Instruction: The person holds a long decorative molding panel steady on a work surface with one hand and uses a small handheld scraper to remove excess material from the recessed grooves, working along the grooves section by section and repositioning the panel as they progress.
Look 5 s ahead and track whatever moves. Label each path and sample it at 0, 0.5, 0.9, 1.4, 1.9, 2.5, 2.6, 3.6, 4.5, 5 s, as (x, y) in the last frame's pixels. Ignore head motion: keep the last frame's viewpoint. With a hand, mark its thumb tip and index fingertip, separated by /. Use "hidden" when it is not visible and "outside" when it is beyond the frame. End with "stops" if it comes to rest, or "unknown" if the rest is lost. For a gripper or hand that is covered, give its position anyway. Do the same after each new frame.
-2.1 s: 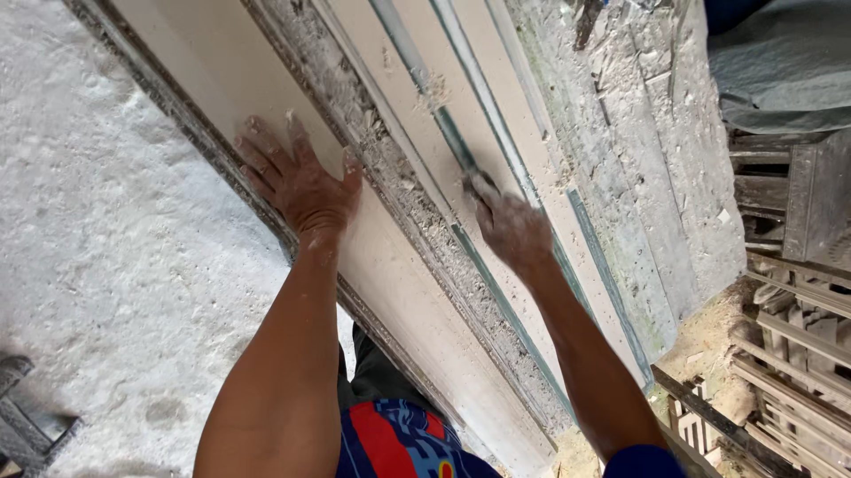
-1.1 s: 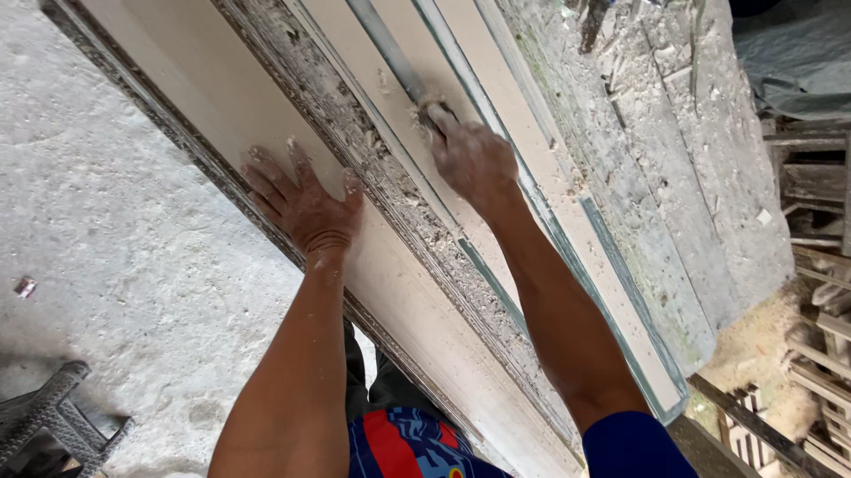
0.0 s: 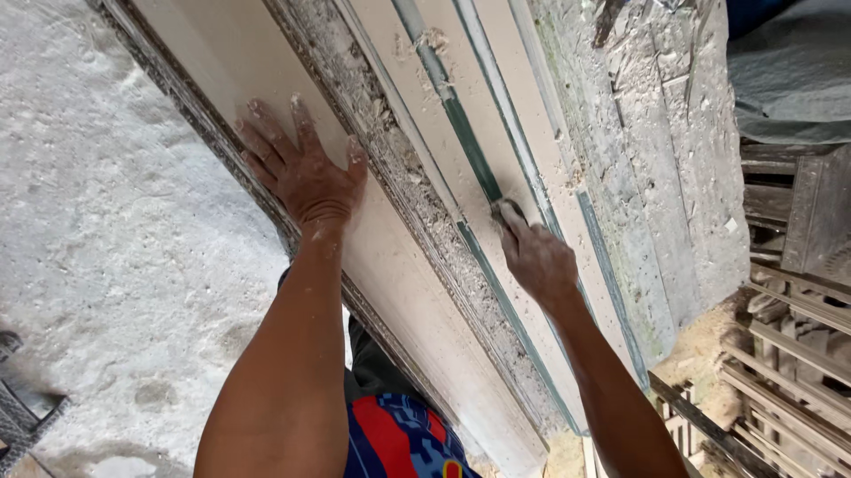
small handheld scraper: (507, 215) (419, 27) (425, 24) (422, 18) outside outside outside (498, 217) (460, 192) (441, 132)
left hand: (351, 136)/(291, 95) (357, 134)/(299, 95) (363, 136)/(304, 96) (362, 134)/(304, 93) (365, 141)/(307, 99) (363, 138)/(304, 97) (361, 136)/(305, 97) (354, 104)/(278, 53) (351, 134)/(302, 86) (349, 131)/(307, 85)
right hand: (501, 226)/(502, 200) (416, 36)/outside (422, 43)/(428, 10) (422, 41)/(422, 3) outside outside outside (494, 224)/(497, 191) (457, 209)/(460, 181) (443, 148)/(444, 118)

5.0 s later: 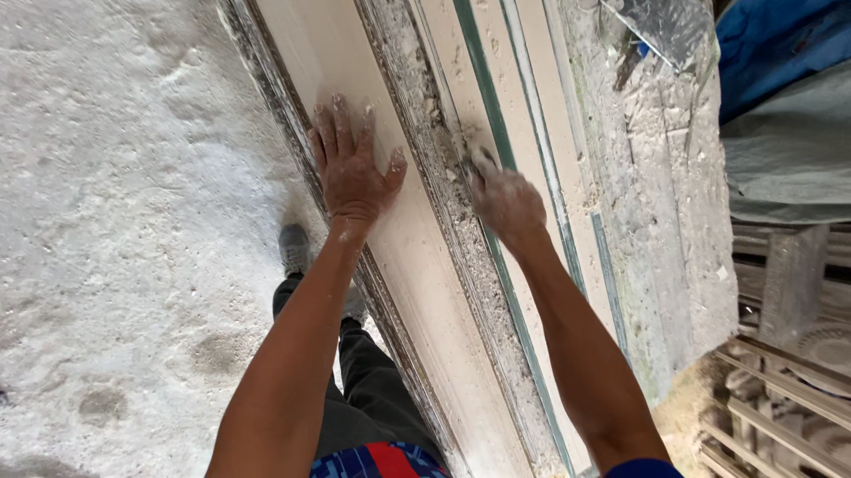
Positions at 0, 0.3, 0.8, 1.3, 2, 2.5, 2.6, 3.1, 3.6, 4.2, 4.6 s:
small handheld scraper: (473, 162) (492, 228) (484, 179) (461, 108) (448, 41) (454, 75) (449, 50) (505, 220) (579, 319) (555, 277) (516, 181)
left hand: (398, 147)/(367, 103) (405, 147)/(372, 102) (409, 144)/(378, 101) (413, 150)/(383, 106) (409, 151)/(375, 100) (408, 156)/(377, 105) (406, 152)/(374, 102) (411, 160)/(377, 115) (409, 153)/(353, 104) (388, 162)/(341, 114) (382, 163)/(335, 116)
right hand: (474, 175)/(477, 151) (484, 238)/(489, 208) (477, 186)/(483, 164) (448, 115)/(454, 91) (441, 41)/(449, 38) (439, 70)/(446, 52) (440, 50)/(443, 43) (501, 226)/(506, 214) (571, 322)/(583, 302) (544, 274)/(548, 254) (515, 196)/(519, 190)

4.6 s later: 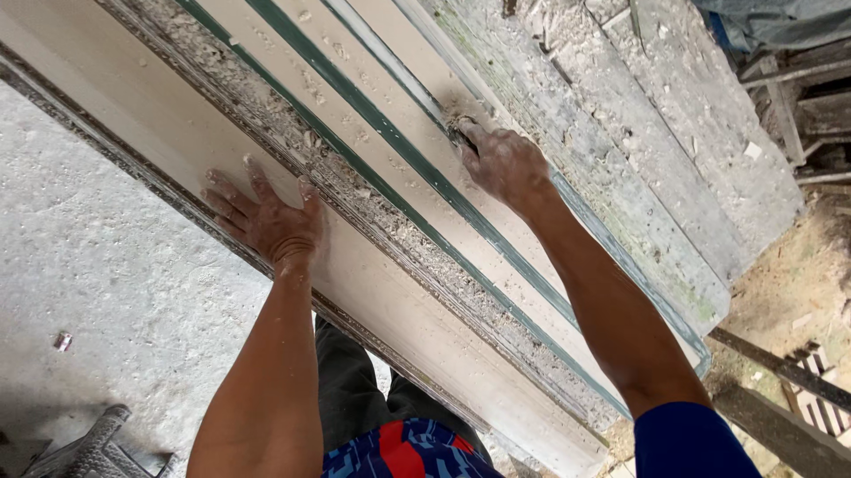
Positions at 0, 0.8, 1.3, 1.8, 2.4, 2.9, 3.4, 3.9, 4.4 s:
small handheld scraper: (463, 133) (478, 156) (456, 120) (365, 21) (400, 60) (348, 4) (366, 9) (423, 90) (566, 187)
left hand: (309, 181)/(247, 157) (317, 181)/(256, 157) (319, 179)/(262, 158) (325, 182)/(266, 160) (329, 185)/(271, 164) (329, 184)/(270, 163) (329, 185)/(271, 162) (328, 184)/(269, 161) (312, 187)/(253, 164)
right hand: (465, 149)/(472, 139) (477, 165)/(472, 146) (455, 123)/(454, 111) (363, 24)/(368, 22) (391, 60)/(390, 49) (343, 10)/(350, 6) (365, 13)/outside (418, 99)/(424, 92) (556, 192)/(558, 179)

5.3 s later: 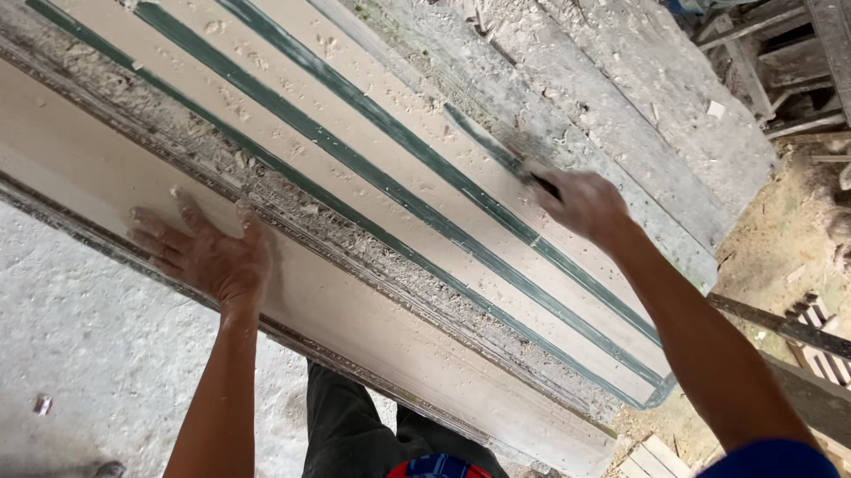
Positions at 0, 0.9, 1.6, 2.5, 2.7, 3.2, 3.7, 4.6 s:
small handheld scraper: (540, 182) (369, 53) (450, 106) (466, 117) (334, 7) (378, 13) outside outside
left hand: (249, 203)/(175, 190) (306, 56)/(236, 27) (308, 60)/(240, 29) (312, 44)/(241, 16) (318, 57)/(249, 31) (320, 55)/(258, 25) (326, 55)/(261, 24) (331, 53)/(270, 25)
right hand: (533, 188)/(525, 165) (372, 59)/(368, 39) (443, 115)/(443, 100) (456, 126)/(450, 104) (334, 21)/(349, 17) (378, 27)/(378, 19) (341, 5)/(354, 15) outside

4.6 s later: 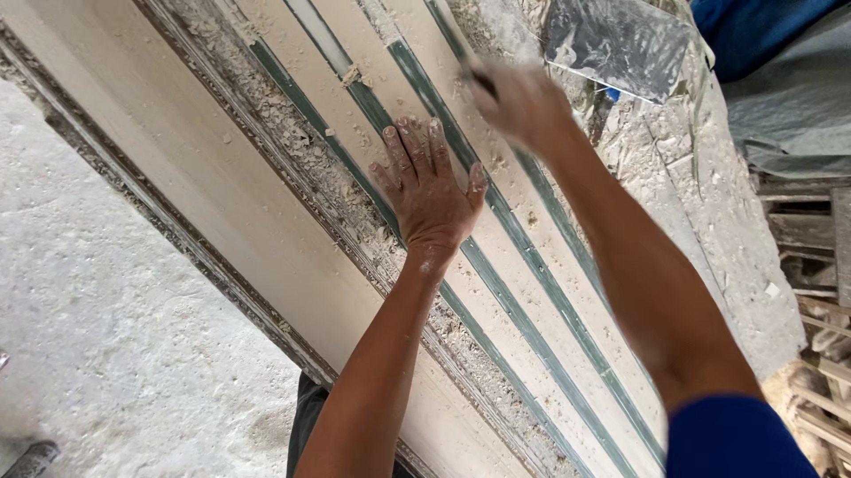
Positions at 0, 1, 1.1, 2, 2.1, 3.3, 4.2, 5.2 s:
small handheld scraper: (480, 81) outside (482, 51) outside (442, 23) outside (567, 413) (399, 132)
left hand: (477, 165)/(429, 123) (472, 169)/(430, 132) (475, 169)/(430, 130) (474, 170)/(426, 130) (473, 172)/(430, 133) (431, 209)/(403, 153) (379, 330)/(330, 260) (399, 330)/(355, 263)
right hand: (469, 81)/(460, 74) outside (463, 47)/(456, 31) outside (431, 25)/(431, 18) outside (571, 432)/(571, 409) (400, 154)/(401, 124)

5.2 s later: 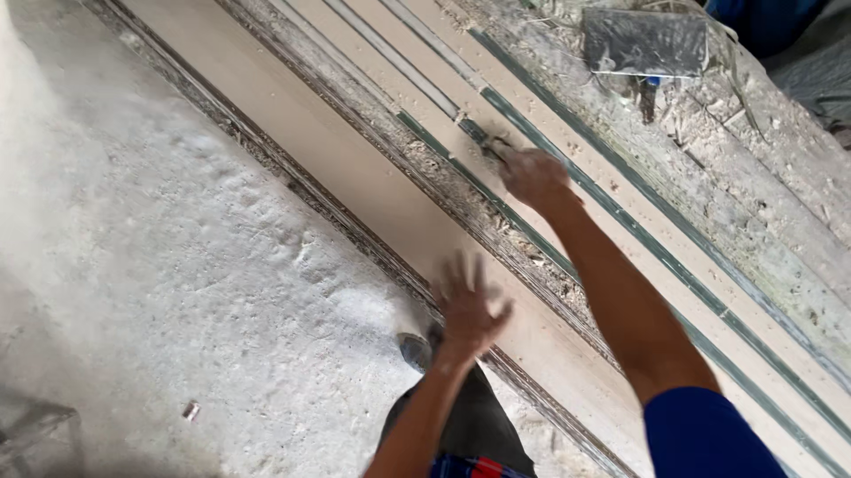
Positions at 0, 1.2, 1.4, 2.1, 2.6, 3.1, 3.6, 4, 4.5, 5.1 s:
small handheld scraper: (489, 145) (505, 146) (436, 72) (373, 15) outside outside outside outside outside (473, 138)
left hand: (519, 297)/(477, 244) (314, 74)/(278, 65) (310, 68)/(278, 63) (307, 67)/(277, 57) (307, 66)/(278, 55) (306, 63)/(272, 47) (306, 63)/(276, 49) (303, 61)/(279, 51) (304, 59)/(271, 44) (305, 69)/(277, 57)
right hand: (494, 160)/(489, 140) (501, 159)/(501, 134) (441, 85)/(439, 68) (376, 22)/(384, 20) outside outside outside outside outside (474, 152)/(480, 137)

